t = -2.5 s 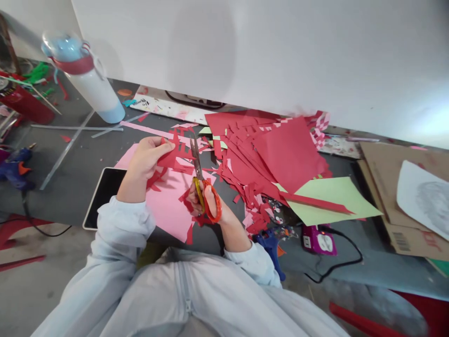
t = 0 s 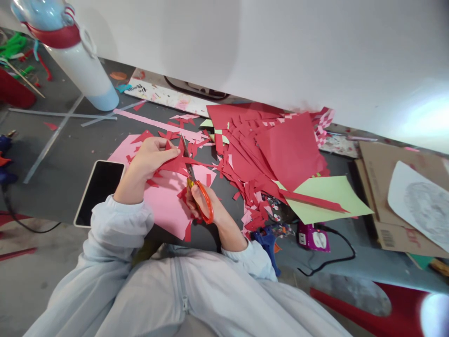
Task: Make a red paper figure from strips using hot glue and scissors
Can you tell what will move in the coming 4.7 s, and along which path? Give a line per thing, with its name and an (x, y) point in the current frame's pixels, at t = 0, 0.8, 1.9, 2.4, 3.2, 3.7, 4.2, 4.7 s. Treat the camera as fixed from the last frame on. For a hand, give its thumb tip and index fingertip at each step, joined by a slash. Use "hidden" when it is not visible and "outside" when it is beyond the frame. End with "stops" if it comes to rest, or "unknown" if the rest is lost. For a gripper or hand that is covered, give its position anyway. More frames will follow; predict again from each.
scissors with red and yellow handles: (192, 179) (201, 175) (236, 172) (234, 170) (233, 173) (242, 175) (228, 175) (200, 176)
spiky red paper cutout: (177, 162) (178, 163) (191, 186) (191, 175) (187, 175) (181, 177) (175, 182) (175, 182)
left hand: (180, 152)/(172, 157) (179, 153)/(173, 157) (196, 189)/(201, 190) (197, 188)/(186, 187) (186, 188)/(175, 190) (181, 188)/(170, 193) (165, 187)/(164, 186) (202, 204)/(193, 213)
right hand: (191, 184)/(190, 198) (197, 178)/(195, 195) (210, 184)/(219, 186) (203, 184)/(216, 186) (205, 187)/(219, 185) (213, 185)/(225, 186) (202, 186)/(214, 185) (196, 190)/(200, 186)

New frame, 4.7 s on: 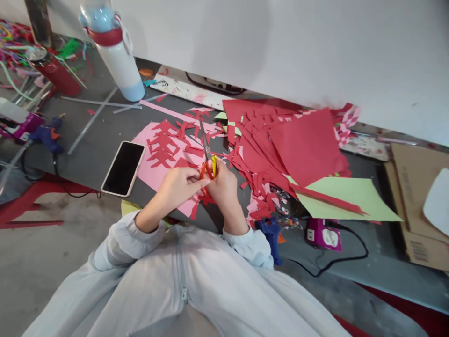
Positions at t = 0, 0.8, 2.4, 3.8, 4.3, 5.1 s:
scissors with red and yellow handles: (208, 155) (127, 129) (115, 123) stops
spiky red paper cutout: (185, 166) (185, 166) (185, 166) (190, 163) (196, 177) (203, 185)
left hand: (208, 181)/(199, 189) (126, 135)/(127, 140) unknown
right hand: (204, 172)/(208, 170) (190, 171)/(193, 165) (205, 170)/(200, 171) (208, 166)/(209, 165) (208, 174)/(209, 180) (210, 191)/(216, 198)

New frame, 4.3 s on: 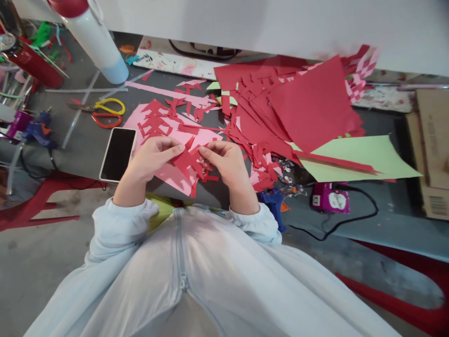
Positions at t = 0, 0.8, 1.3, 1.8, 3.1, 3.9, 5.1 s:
spiky red paper cutout: (189, 156) (197, 165) (208, 185) (209, 193) (207, 185) (207, 185) (203, 177)
left hand: (190, 150)/(184, 152) (194, 164)/(187, 169) (195, 192)/(193, 185) (190, 188)/(191, 177) (214, 176)/(205, 178) (212, 179)/(203, 180) (215, 192)/(201, 190)
right hand: (197, 148)/(201, 156) (201, 165)/(211, 173) (248, 174)/(228, 193) (220, 200)/(220, 200) (211, 191)/(218, 194) (211, 185)/(214, 186) (212, 188)/(214, 187)

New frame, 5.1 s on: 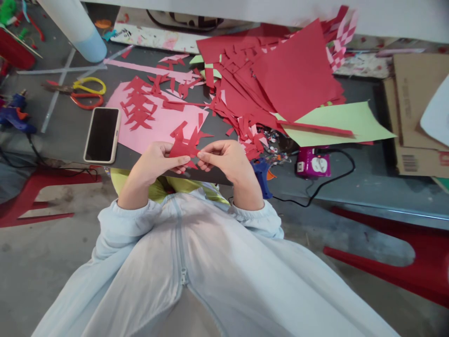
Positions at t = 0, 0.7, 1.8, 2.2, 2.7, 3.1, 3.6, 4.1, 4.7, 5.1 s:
spiky red paper cutout: (186, 148) (184, 145) (185, 144) (186, 144) (189, 144) (191, 139) (186, 148) (188, 149) (187, 149) (190, 145)
left hand: (196, 160)/(185, 162) (193, 156)/(185, 154) (192, 157)/(184, 152) (194, 157)/(187, 150) (190, 151)/(183, 150) (173, 124)/(178, 145) (181, 146)/(179, 130) (184, 146)/(180, 134) (183, 145)/(177, 134) (185, 142)/(179, 134)
right hand: (193, 155)/(197, 159) (188, 165)/(195, 166) (188, 159)/(195, 164) (188, 159)/(193, 162) (190, 158)/(196, 161) (198, 148)/(200, 154) (218, 133)/(205, 133) (209, 137)/(204, 153) (195, 153)/(201, 156) (186, 159)/(189, 163)

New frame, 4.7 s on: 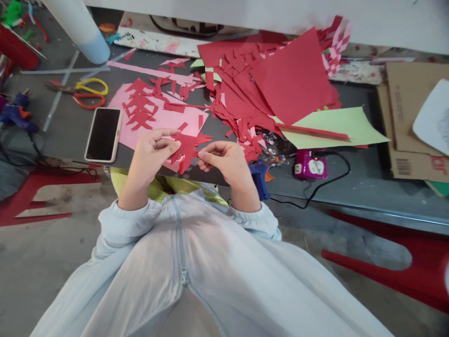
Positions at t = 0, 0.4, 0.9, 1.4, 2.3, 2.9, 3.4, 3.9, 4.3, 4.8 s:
spiky red paper cutout: (187, 149) (190, 145) (191, 144) (191, 144) (194, 149) stops
left hand: (184, 145)/(178, 135) (186, 142)/(180, 135) (186, 142)/(181, 136) (192, 151)/(184, 155) (197, 155)/(184, 161) (197, 160)/(189, 158) (179, 151)/(182, 147) (184, 143)/(184, 148) (195, 158)/(185, 160) (180, 140)/(181, 155)
right hand: (196, 153)/(201, 156) (187, 159)/(189, 162) (185, 159)/(189, 162) (187, 158)/(192, 160) (201, 145)/(199, 159) (201, 144)/(204, 160) (221, 131)/(205, 156) (204, 147)/(202, 157) (200, 150)/(201, 160) (199, 147)/(202, 156)

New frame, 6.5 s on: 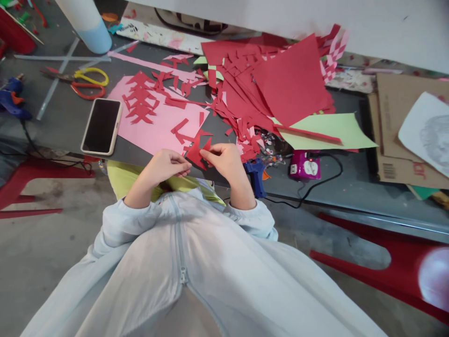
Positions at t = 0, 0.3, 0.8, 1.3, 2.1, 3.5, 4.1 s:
blue hot glue gun: (256, 173) (256, 173) (256, 173) (259, 170) (264, 172) (259, 155) (244, 143)
left hand: (193, 165)/(191, 169) (188, 163)/(186, 166) (206, 166)/(203, 168) (210, 179)/(206, 178) (209, 186)/(206, 184) (195, 176)/(205, 164) (201, 179)/(212, 169)
right hand: (199, 151)/(205, 162) (210, 150)/(210, 154) (273, 167)/(269, 170) (248, 174)/(265, 173) (260, 174)/(269, 170) (251, 169)/(248, 167) (233, 154)/(230, 151)

